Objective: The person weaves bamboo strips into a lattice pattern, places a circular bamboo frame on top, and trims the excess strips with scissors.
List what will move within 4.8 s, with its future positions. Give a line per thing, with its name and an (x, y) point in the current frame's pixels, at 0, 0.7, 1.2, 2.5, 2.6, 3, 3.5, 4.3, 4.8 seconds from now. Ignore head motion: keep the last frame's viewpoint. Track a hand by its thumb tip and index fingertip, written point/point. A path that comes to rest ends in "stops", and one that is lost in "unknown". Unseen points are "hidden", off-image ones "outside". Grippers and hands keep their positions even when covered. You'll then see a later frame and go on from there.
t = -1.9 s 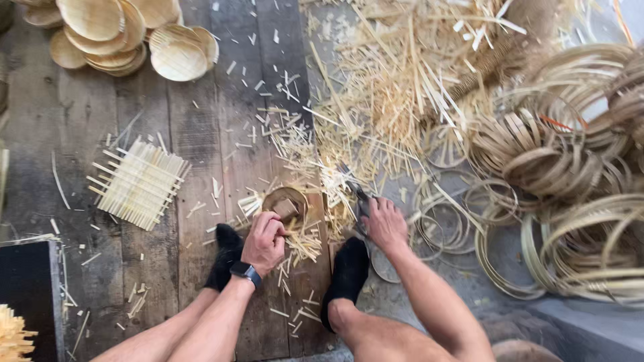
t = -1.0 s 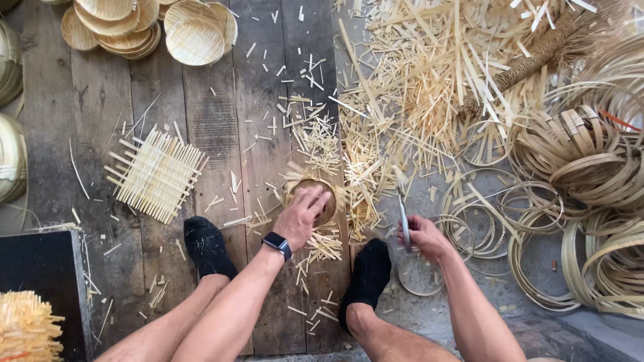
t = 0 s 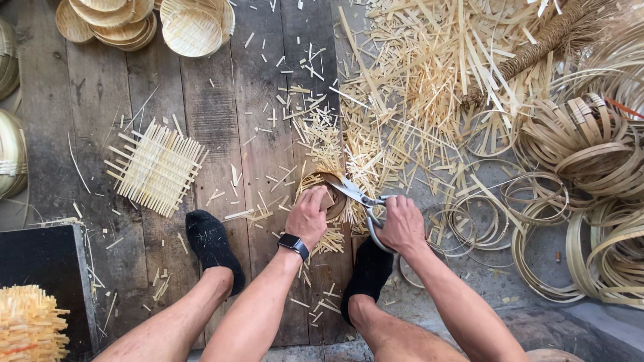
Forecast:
large metal scissors: (364, 202) (373, 201) (374, 199) (364, 199) (377, 203) (374, 204) (380, 203) (378, 205) (381, 200)
left hand: (322, 211)/(324, 188) (337, 215)/(328, 192) (328, 210)/(325, 190) (317, 212)/(330, 192) (326, 216)/(326, 193) (321, 212)/(324, 190) (331, 217)/(319, 191) stops
right hand: (373, 221)/(395, 208) (393, 204)/(400, 201) (391, 203)/(397, 201) (383, 208)/(397, 203) (386, 205)/(395, 203) (385, 210)/(394, 204) (385, 205)/(399, 204) stops

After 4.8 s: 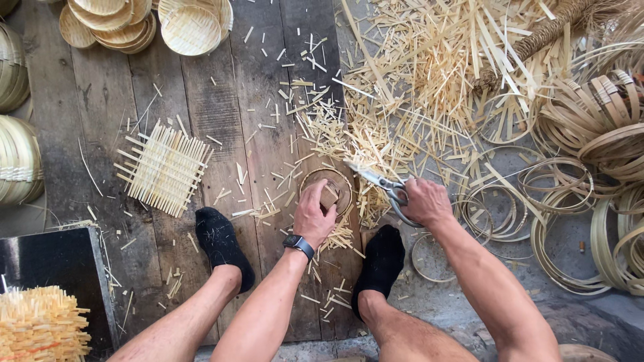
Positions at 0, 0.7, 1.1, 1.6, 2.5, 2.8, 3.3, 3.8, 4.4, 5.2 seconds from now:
large metal scissors: (387, 187) (375, 188) (404, 176) (404, 165) stops
round wooden template with block handle: (327, 194) (332, 197) (331, 195) (340, 206) (328, 201) (332, 204) (334, 224) (326, 214) (336, 217) (316, 203)
small round woven bamboo dish: (327, 194) (332, 197) (331, 195) (339, 204) (328, 201) (332, 198) (335, 216) (326, 209) (317, 209) (181, 15)
left hand: (333, 205)/(326, 178) (322, 207)/(340, 188) (321, 195)/(318, 169) (328, 185)/(328, 178) (318, 212)/(322, 210) (317, 217)/(320, 203) (330, 214)/(330, 206) (313, 196)/(310, 191) (298, 191)/(306, 196) (306, 192)/(301, 185)
right hand: (394, 192)/(409, 191) (387, 202)/(405, 186) (409, 193)/(430, 189) (357, 198)/(358, 197) (344, 208)/(349, 211) (352, 204)/(355, 192) (344, 218)/(337, 208) (334, 219)/(350, 204) (349, 216)/(349, 209) (341, 196)/(329, 204)

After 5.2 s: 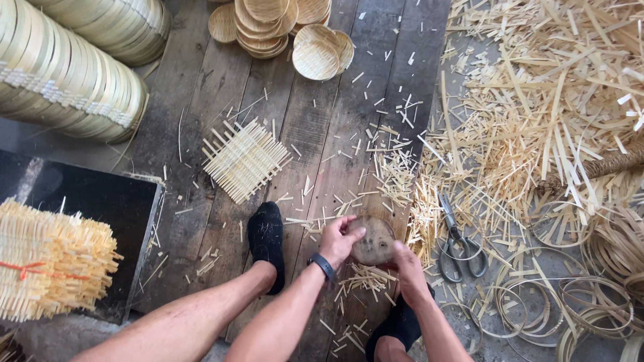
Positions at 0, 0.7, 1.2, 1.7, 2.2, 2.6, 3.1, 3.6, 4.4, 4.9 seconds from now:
woven bamboo lattice mat: (247, 160) (254, 163) (254, 161) (377, 223) (368, 233) (373, 228) (395, 244) stops
thin bamboo hoop: hidden hidden hidden hidden hidden hidden hidden (473, 331) (407, 321) (391, 271)
left hand: (365, 229)/(360, 221) (262, 191)/(253, 180) (259, 194)/(255, 194) (339, 238)/(340, 240) (343, 227)/(338, 219) (349, 224)/(344, 214) (379, 206)/(377, 204) (443, 270)/(449, 272) (379, 225)/(380, 266) (378, 216)/(379, 228)
right hand: (398, 244)/(380, 248) (397, 259)/(388, 260) (397, 261)/(388, 262) (433, 242)/(406, 239) (384, 242)/(393, 237) (422, 231)/(427, 231) (477, 266)/(471, 261) (479, 288)/(482, 276) (389, 276)/(392, 269) (437, 240)/(426, 258)

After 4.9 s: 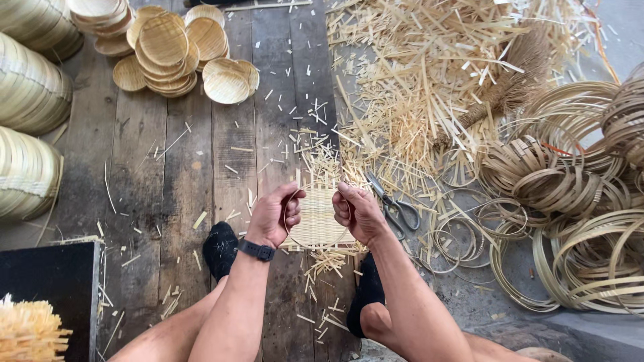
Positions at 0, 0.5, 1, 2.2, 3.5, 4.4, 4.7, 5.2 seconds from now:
woven bamboo lattice mat: (318, 217) (318, 217) (318, 217) (318, 217) (323, 205) (314, 203) (311, 211) (331, 182)
left hand: (293, 184)/(297, 193) (295, 186)/(287, 202) (290, 206)/(287, 204) (292, 214)/(287, 211) (314, 190)/(315, 194) (297, 195)/(293, 199) (293, 200)/(294, 205) (312, 202)/(309, 192)
right hand: (342, 186)/(339, 203) (337, 183)/(336, 201) (335, 203)/(337, 202) (335, 211)/(337, 208) (313, 235)/(311, 245) (328, 196)/(334, 205) (325, 196)/(333, 206) (436, 201)/(441, 200)

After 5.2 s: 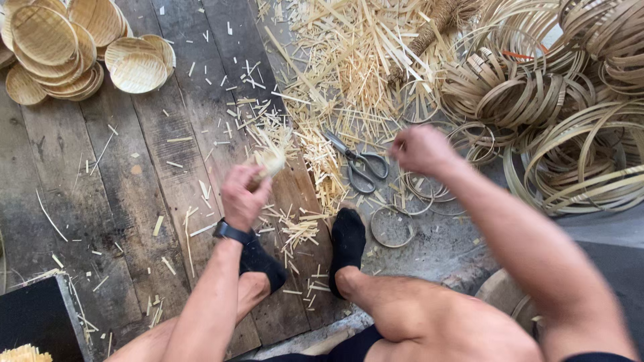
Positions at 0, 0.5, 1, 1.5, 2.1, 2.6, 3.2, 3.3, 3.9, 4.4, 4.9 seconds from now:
large metal scissors: (354, 159) (358, 166) (362, 139) (360, 180) (337, 171) (337, 164) (331, 163) (340, 162) (332, 161) (327, 163) (325, 161)
round wooden template with block handle: hidden (283, 192) (281, 176) (283, 163) (288, 171) (291, 173) stops
woven bamboo lattice mat: (270, 161) (284, 188) (284, 170) (284, 157) (288, 166) (292, 168) (293, 170) (295, 173) (296, 177) (294, 176) (291, 175)
clump of bamboo offcuts: (324, 169) (324, 169) (325, 98) (347, 64) stops
left hand: (265, 182)/(259, 172) (289, 209)/(282, 179) (290, 181)/(273, 164) (291, 166)/(279, 147) (302, 176)/(279, 164) (300, 180)/(284, 161) (288, 184)/(294, 158) (297, 188)/(276, 163) (301, 186)/(293, 166) (304, 184)/(300, 163) (295, 188)/(297, 163)
right hand: (390, 151)/(396, 148) (375, 186)/(376, 181) (359, 149)/(362, 148) (358, 197)/(373, 193) (348, 180)/(356, 175) (349, 168)/(360, 161) (353, 165)/(358, 163) (351, 165)/(359, 163) (347, 172)/(358, 156) (347, 175)/(356, 163) (342, 175)/(351, 162)

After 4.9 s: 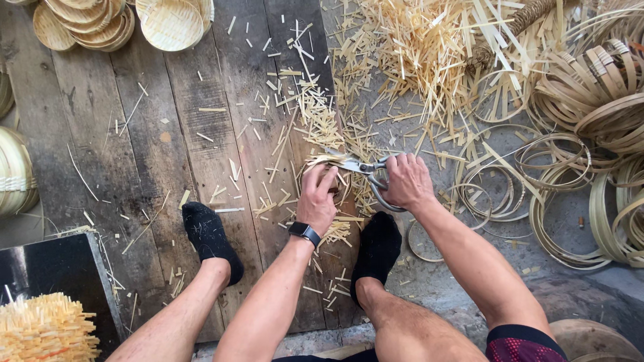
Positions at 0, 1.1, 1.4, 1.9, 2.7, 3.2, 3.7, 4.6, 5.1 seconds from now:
large metal scissors: (367, 169) (381, 176) (408, 152) (403, 155) (403, 155) (403, 155) (403, 155) hidden hidden
round wooden template with block handle: (326, 179) (324, 185) (327, 186) (336, 194) (326, 200) (334, 209) (318, 200) (292, 227) (292, 227)
woven bamboo lattice mat: (326, 177) (324, 184) (327, 186) (336, 194) (325, 200) (297, 222) outside outside hidden
left hand: (328, 193)/(334, 167) (326, 199)/(329, 176) (308, 168)/(298, 160) (321, 182)/(315, 177) (312, 203)/(311, 194) (290, 190)/(292, 198) (153, 198)/(134, 188) outside outside
right hand: (384, 182)/(398, 168) (392, 181)/(406, 181) (400, 180)/(422, 162) (351, 180)/(354, 182) (351, 196)/(358, 199) (356, 197)/(346, 201) (345, 187)/(346, 174) unknown

